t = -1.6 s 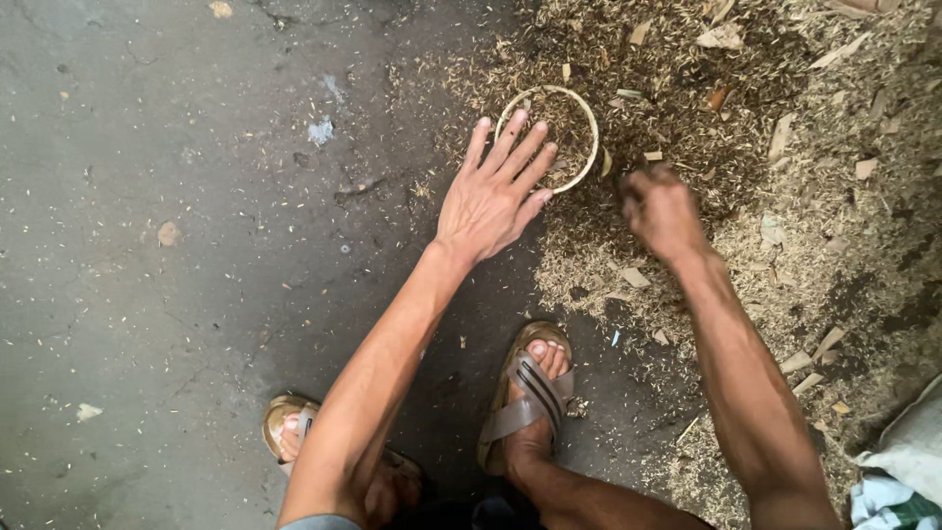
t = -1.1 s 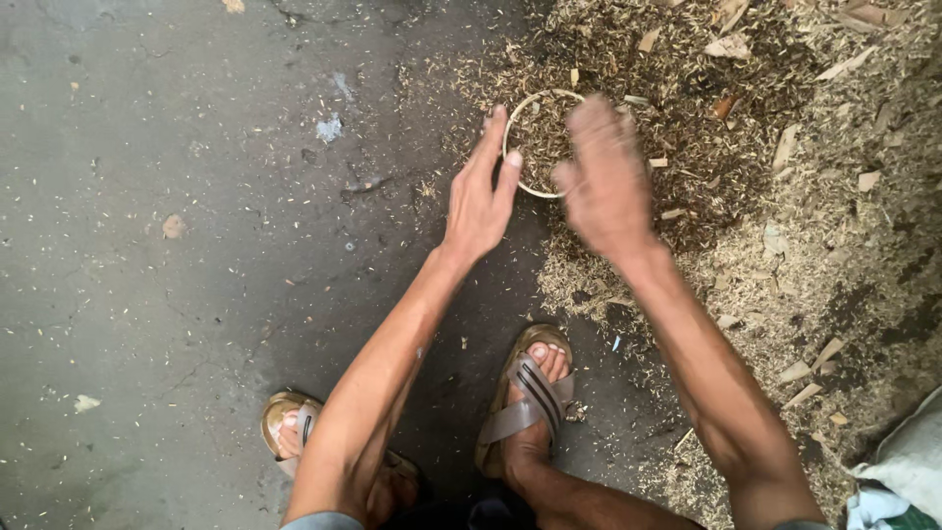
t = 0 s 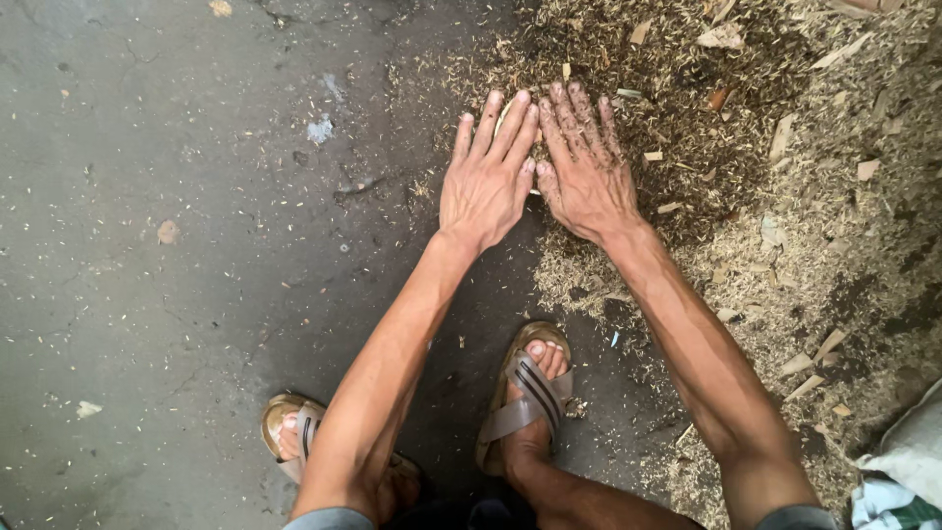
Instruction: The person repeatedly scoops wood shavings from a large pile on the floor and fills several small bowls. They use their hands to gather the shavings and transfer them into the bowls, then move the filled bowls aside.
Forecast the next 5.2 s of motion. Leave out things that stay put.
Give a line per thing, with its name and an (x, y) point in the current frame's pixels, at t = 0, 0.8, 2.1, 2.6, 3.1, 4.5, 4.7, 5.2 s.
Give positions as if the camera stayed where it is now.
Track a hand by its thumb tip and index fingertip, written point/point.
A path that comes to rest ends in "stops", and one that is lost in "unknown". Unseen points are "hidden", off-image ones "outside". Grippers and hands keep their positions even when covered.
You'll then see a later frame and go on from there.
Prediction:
small cream plastic bowl: (537, 143) (570, 136) outside hidden hidden hidden hidden hidden
small light green plastic bowl: hidden hidden hidden hidden hidden outside (327, 1) (339, 122)
left hand: (529, 169)/(530, 111) (521, 131)/(522, 118) (18, 461)/outside (64, 490)/(4, 479) (57, 485)/outside outside (297, 15)/(297, 3) (307, 136)/(321, 132)
right hand: (538, 168)/(548, 107) (616, 151)/(617, 141) outside unknown

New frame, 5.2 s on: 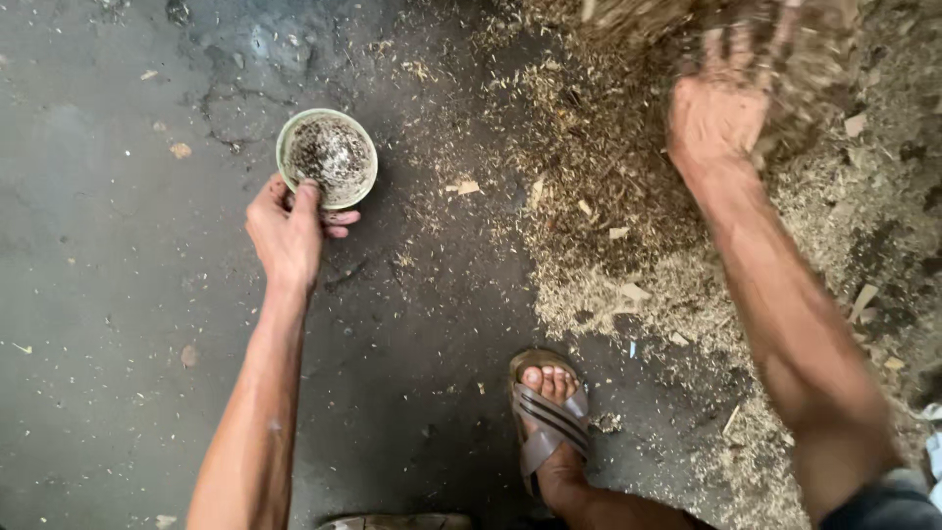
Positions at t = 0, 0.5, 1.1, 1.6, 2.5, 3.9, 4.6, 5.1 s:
small light green plastic bowl: (327, 159) (362, 187) (420, 204) (506, 218) (532, 192) (526, 186) stops
left hand: (304, 178)/(316, 172) (346, 211)/(355, 203) (397, 225)/(406, 215) (479, 235)/(480, 219) (504, 205)/(494, 183) (487, 192)/(481, 168) (484, 194)/(477, 169) (483, 204)/(486, 211)
right hand: (707, 79)/(704, 29) (669, 149)/(642, 110) (567, 296)/(535, 269) (662, 153)/(679, 82) (837, 71)/(887, 50) (637, 115)/(652, 75) (629, 129)/(602, 117) (558, 183)/(556, 148)

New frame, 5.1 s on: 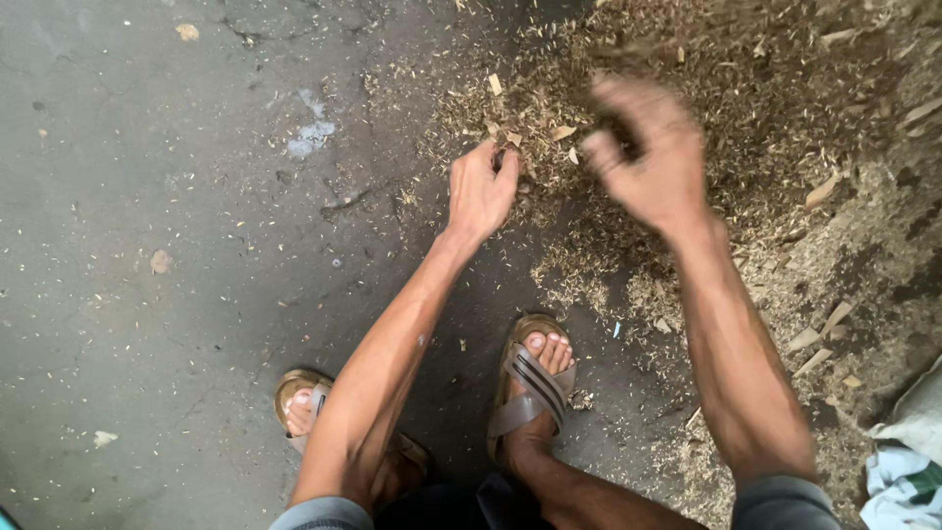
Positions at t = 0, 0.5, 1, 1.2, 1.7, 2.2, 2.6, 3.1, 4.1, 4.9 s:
left hand: (505, 153)/(505, 162) (491, 152)/(495, 144) (502, 153)/(498, 116) (504, 156)/(504, 136) (516, 151)/(506, 116) (547, 172)/(546, 110) (562, 152)/(558, 100) (533, 128)/(529, 97) (511, 142)/(519, 108) (535, 153)/(517, 101)
right hand: (592, 140)/(598, 103) (544, 171)/(531, 124) (561, 167)/(577, 74) (527, 192)/(514, 122) (651, 125)/(650, 82) (559, 152)/(564, 99) (632, 141)/(639, 104) (589, 142)/(588, 120) (554, 168)/(526, 138) (567, 153)/(566, 119)

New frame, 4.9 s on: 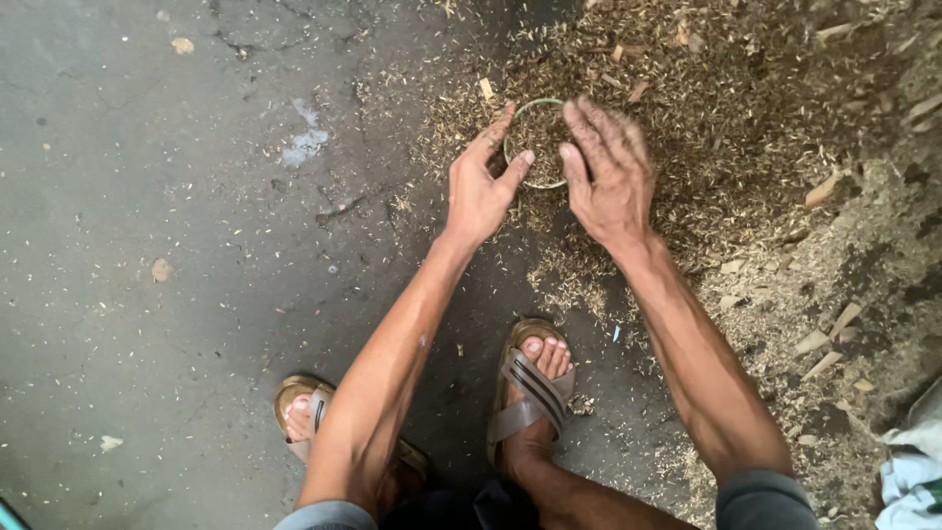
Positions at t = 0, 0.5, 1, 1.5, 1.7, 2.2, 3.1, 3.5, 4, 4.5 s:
small light green plastic bowl: (543, 143) (544, 136) (541, 145) (552, 151) (556, 119) (152, 244) outside hidden hidden hidden
left hand: (527, 153)/(509, 101) (491, 142)/(499, 126) (503, 149)/(496, 123) (487, 127)/(519, 125) (480, 153)/(504, 146) (218, 454)/(219, 431) (79, 498)/(45, 497) (87, 506)/(55, 500) (40, 513)/outside (30, 501)/(20, 462)
right hand: (560, 152)/(559, 117) (512, 194)/(516, 133) (587, 145)/(601, 115) (598, 132)/(583, 128) (615, 113)/(605, 113) (151, 195)/(193, 171) outside outside outside (319, 130)/(303, 63)

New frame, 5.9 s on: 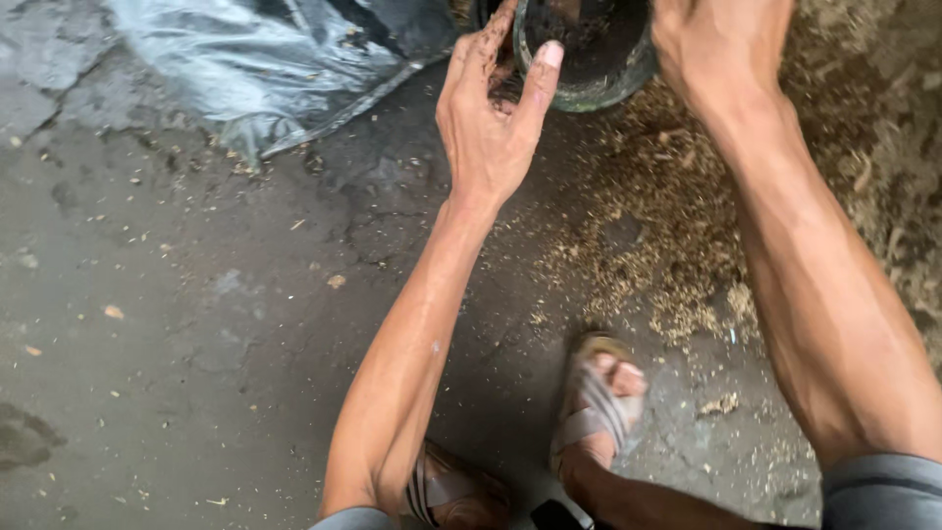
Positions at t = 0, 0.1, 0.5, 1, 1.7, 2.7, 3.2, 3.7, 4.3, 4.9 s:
dark green plastic pot: (586, 44) (598, 58) (721, 218) outside (620, 257) (642, 284) (644, 285) (647, 290) outside (655, 245)
left hand: (545, 60)/(514, 14) (563, 75)/(530, 22) (698, 293)/(686, 144) unknown

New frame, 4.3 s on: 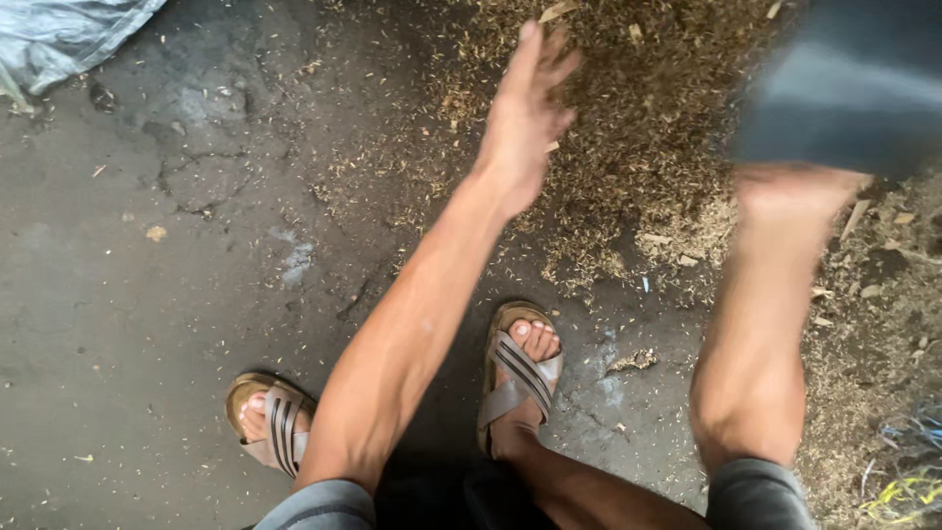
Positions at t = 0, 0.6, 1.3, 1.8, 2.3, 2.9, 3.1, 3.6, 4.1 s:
dark green plastic pot: (842, 91) (506, 100) (517, 141) stops
left hand: (532, 36)/(551, 31) (510, 164)/(528, 147) (523, 203)/(517, 145) (475, 136)/(468, 111) (474, 141)/(465, 121) (475, 137)/(468, 115) (476, 134)/(469, 111) (475, 134)/(468, 110) (489, 134)/(475, 95)
right hand: (792, 61)/(756, 51) (602, 112)/(639, 48) (636, 95)/(652, 79) (606, 114)/(635, 77) (632, 170)/(647, 131) (540, 116)/(571, 82) (541, 142)/(544, 106) (527, 105)/(521, 57) (688, 52)/outside

